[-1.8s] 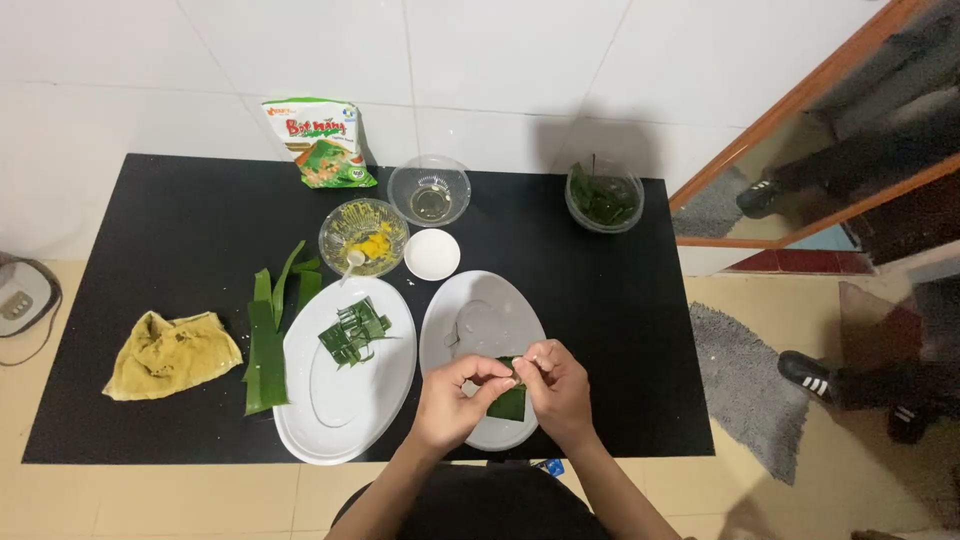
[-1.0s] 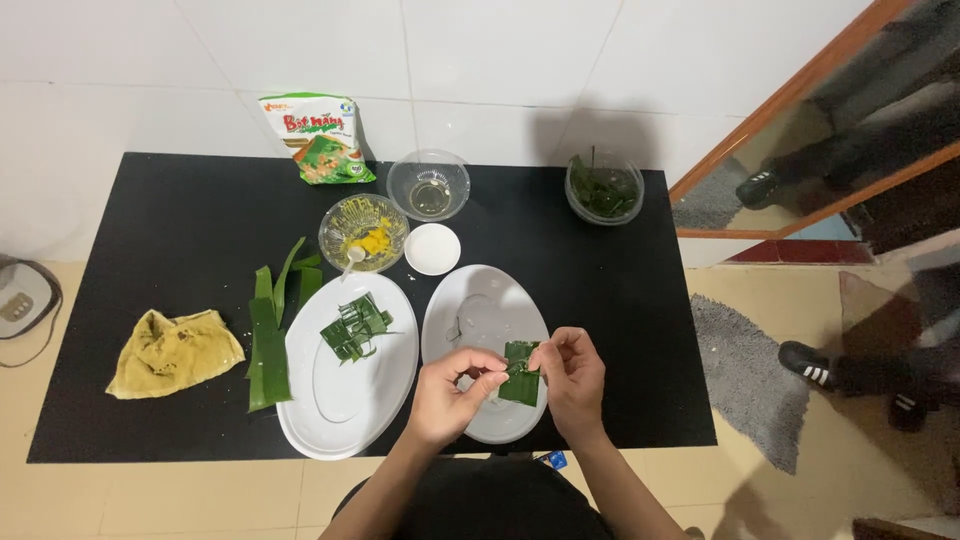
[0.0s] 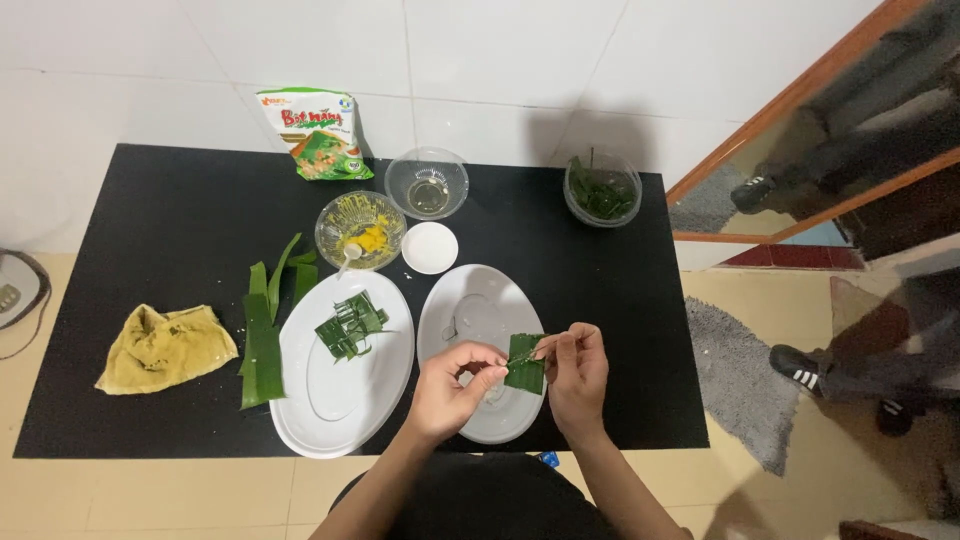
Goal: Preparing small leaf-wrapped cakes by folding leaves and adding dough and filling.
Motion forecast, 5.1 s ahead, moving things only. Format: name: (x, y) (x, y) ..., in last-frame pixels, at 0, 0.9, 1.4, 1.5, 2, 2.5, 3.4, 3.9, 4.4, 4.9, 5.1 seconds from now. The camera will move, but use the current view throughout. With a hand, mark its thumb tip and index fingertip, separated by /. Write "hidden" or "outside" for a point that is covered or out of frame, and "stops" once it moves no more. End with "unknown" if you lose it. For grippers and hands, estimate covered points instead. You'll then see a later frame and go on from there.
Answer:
folded green leaf parcel: (526, 363) (476, 370) (428, 366) (413, 365) (366, 346) (374, 348) stops
short green leaf strip: (262, 361) (262, 361) (262, 361) (262, 361) (262, 361) (262, 361) (253, 344) (422, 330) (262, 318) stops
long green leaf strip: (257, 312) (257, 312) (257, 312) (257, 312) (257, 312) (257, 312) (257, 312) (257, 312) (257, 312) (257, 312) (223, 339)
left hand: (502, 369)/(503, 367) (460, 365)/(457, 340) (425, 362)/(430, 349) (403, 367)/(406, 346) (355, 352)/(351, 342) (283, 361)/(276, 346) (238, 368)/(253, 390) (417, 348)/(412, 351) (263, 339)/(267, 331) (251, 369)/(239, 357) (233, 358)/(223, 356)
right hand: (565, 335)/(563, 338) (495, 376)/(497, 379) (419, 374)/(427, 379) (421, 383)/(428, 383) (441, 394)/(442, 397) (424, 400)/(417, 400) (458, 393)/(454, 397) (460, 383)/(455, 391) (432, 388)/(430, 388) (395, 386)/(393, 381) (399, 381)/(397, 378)

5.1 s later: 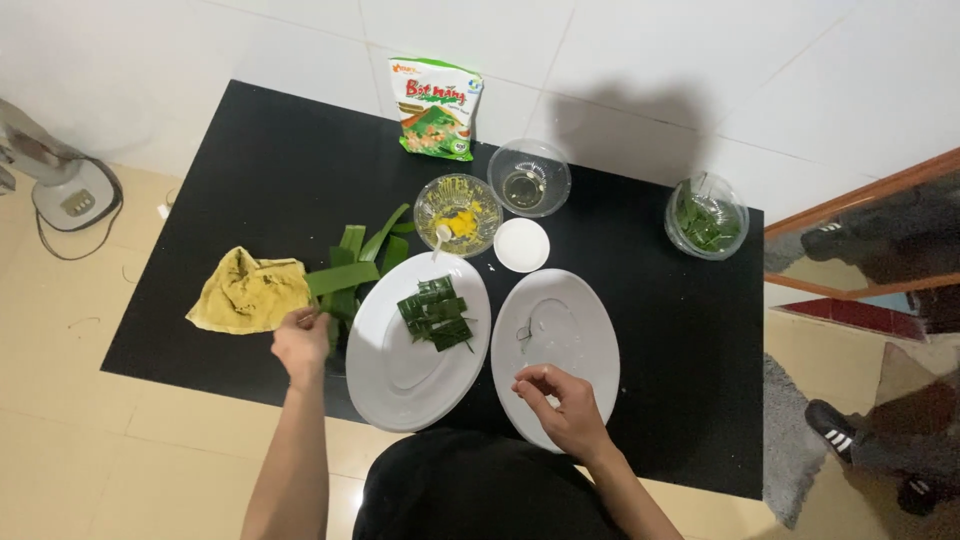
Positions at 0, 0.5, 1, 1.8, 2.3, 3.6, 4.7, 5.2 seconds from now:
long green leaf strip: (336, 305) (387, 327) (663, 396) (736, 391) (728, 372) (724, 381) stops
white oval plate: (555, 359) (555, 359) (555, 359) (555, 359) (555, 359) (555, 359) (583, 379) (593, 379)
left hand: (323, 317)/(312, 313) (348, 318)/(339, 308) (586, 402)/(591, 394) (541, 406)/(543, 375) (534, 396)/(537, 382) (536, 388)/(538, 386) stops
right hand: (518, 388)/(513, 383) (544, 392)/(530, 393) (609, 369)/(599, 351) (661, 383)/(660, 371) (647, 370)/(646, 356) (646, 375)/(642, 361) (646, 381)/(641, 367) (663, 374)/(648, 366)

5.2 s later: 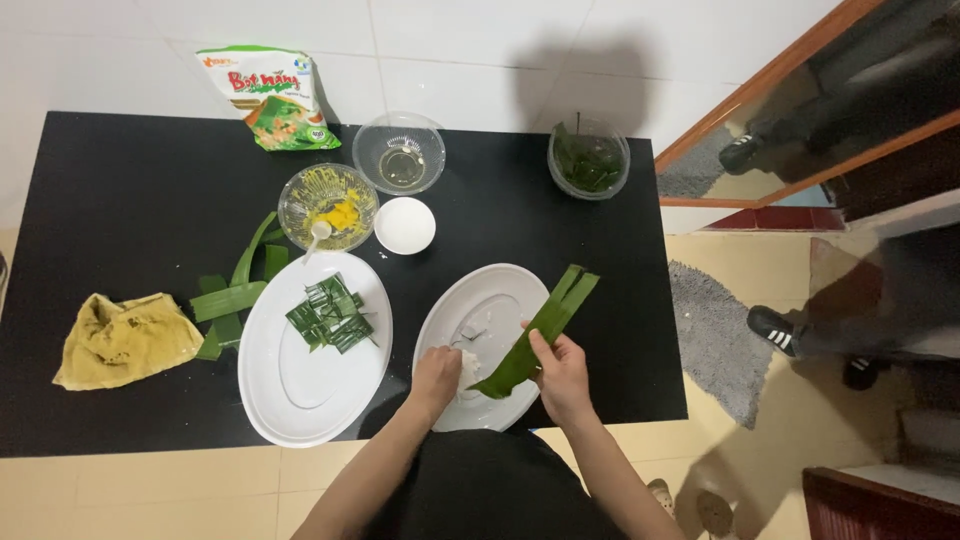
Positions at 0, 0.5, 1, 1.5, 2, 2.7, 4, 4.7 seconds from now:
long green leaf strip: (538, 334) (536, 355) (513, 342) (504, 337) (494, 338) (494, 342) (495, 353) (486, 353)
small piece of white dough: hidden (444, 334) (441, 326) (479, 342) (480, 349) (484, 353) (492, 369) (486, 372)
white oval plate: (482, 348) (466, 329) stops
left hand: (451, 363)/(451, 368) (442, 336)/(441, 337) (448, 328)/(443, 325) (488, 351)/(482, 337) (480, 355)/(480, 340) (479, 358)/(476, 353) (482, 371)/(488, 359) (478, 380)/(484, 365)
right hand: (532, 329)/(521, 324) (540, 343)/(537, 325) (498, 350)/(501, 322) (470, 366)/(487, 327) (475, 363)/(481, 319) (467, 366)/(473, 324) (491, 366)/(476, 338) (505, 361)/(493, 329)

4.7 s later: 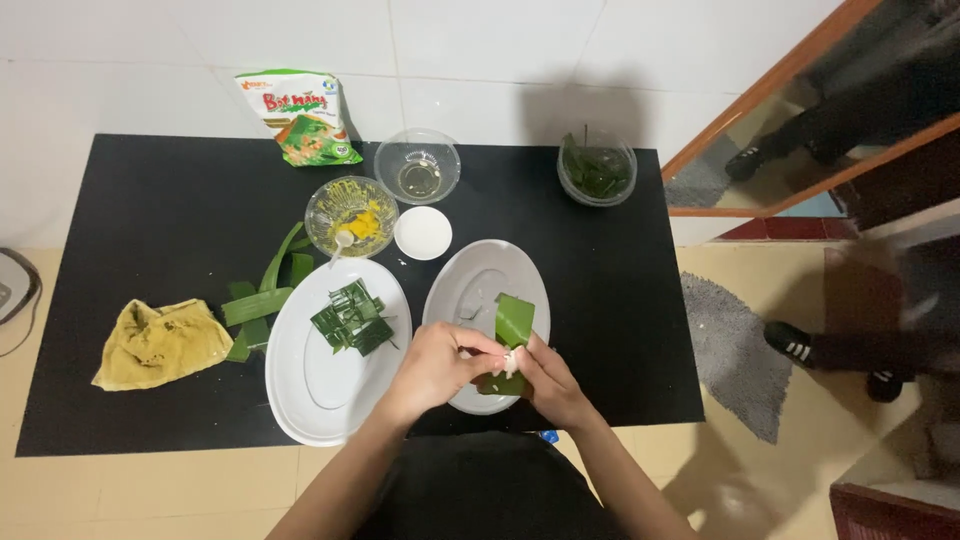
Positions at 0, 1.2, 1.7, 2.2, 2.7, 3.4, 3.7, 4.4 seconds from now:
long green leaf strip: (509, 343) (517, 328) (517, 331) (509, 322) (506, 322) (507, 321) (515, 332) (508, 334)
small piece of white dough: (509, 361) (514, 355) (515, 357) (515, 354) (514, 352) (509, 342) stops
left hand: (503, 363)/(509, 349) (506, 346)/(517, 333) (493, 348)/(515, 337) (501, 349)/(513, 333) (488, 349)/(514, 349) (498, 349)/(501, 334) stops
right hand: (525, 355)/(513, 325) (524, 342)/(538, 290) (529, 343)/(534, 293) (504, 368)/(521, 298) (500, 366)/(520, 302) (504, 353)/(509, 309) (499, 359)/(507, 318) (501, 362)/(501, 321)

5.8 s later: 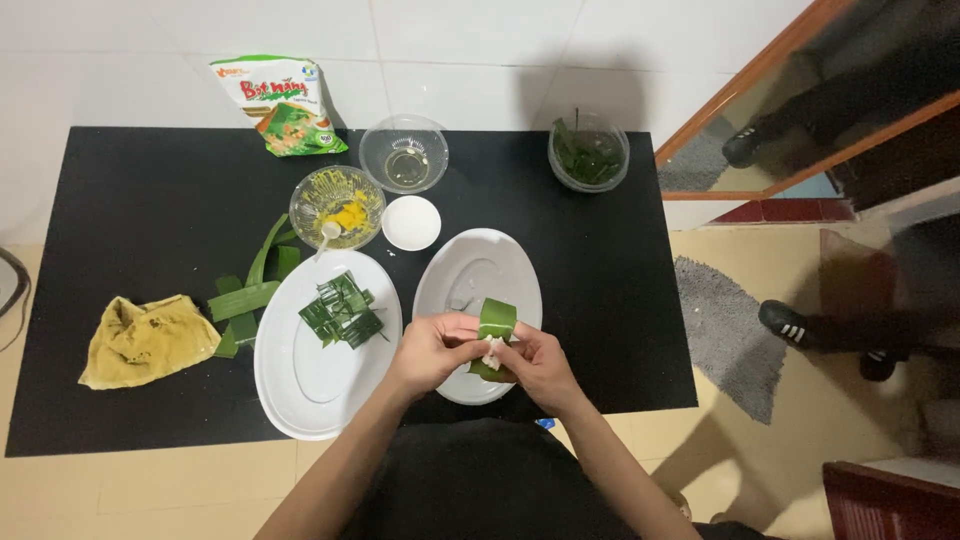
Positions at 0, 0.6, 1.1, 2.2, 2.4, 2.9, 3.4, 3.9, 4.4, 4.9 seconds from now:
left hand: (498, 347)/(496, 327) (505, 373)/(502, 334) (492, 366)/(496, 347) (493, 354)/(497, 342) (489, 354)/(493, 347) (482, 348)/(482, 357) (470, 351)/(478, 349) (490, 364)/(493, 354) (495, 364)/(490, 370) (488, 357)/(476, 379)
right hand: (489, 345)/(487, 317) (491, 345)/(491, 317) (488, 351)/(485, 328) (482, 357)/(478, 335) (477, 356)/(473, 333) (466, 362)/(463, 335) (487, 333)/(473, 323) (481, 345)/(474, 323) (483, 356)/(477, 329) (485, 355)/(481, 329)

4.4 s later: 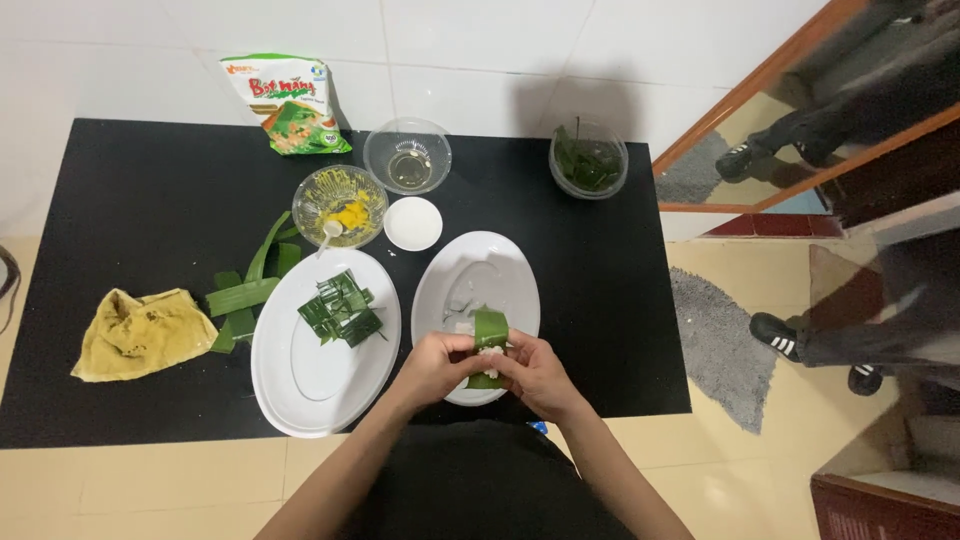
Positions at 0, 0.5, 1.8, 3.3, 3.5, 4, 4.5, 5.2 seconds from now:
long green leaf strip: (489, 342) (489, 342) (485, 342) (525, 329) (513, 330) (494, 317) stops
small piece of white dough: (490, 360) (490, 361) (488, 366) (525, 340) (513, 337) (493, 337) stops
left hand: (497, 360)/(492, 366) (491, 353)/(479, 374) (485, 352)/(493, 344) (453, 336)/(453, 335) (464, 316)/(462, 308) (495, 318)/(501, 315) (494, 321)/(499, 318) (492, 318)/(480, 310)
right hand: (485, 352)/(479, 326) (487, 352)/(482, 327) (485, 347)/(478, 329) (533, 323)/(518, 311) (523, 321)/(509, 309) (499, 321)/(487, 316) (501, 326)/(491, 328) (498, 324)/(491, 325)

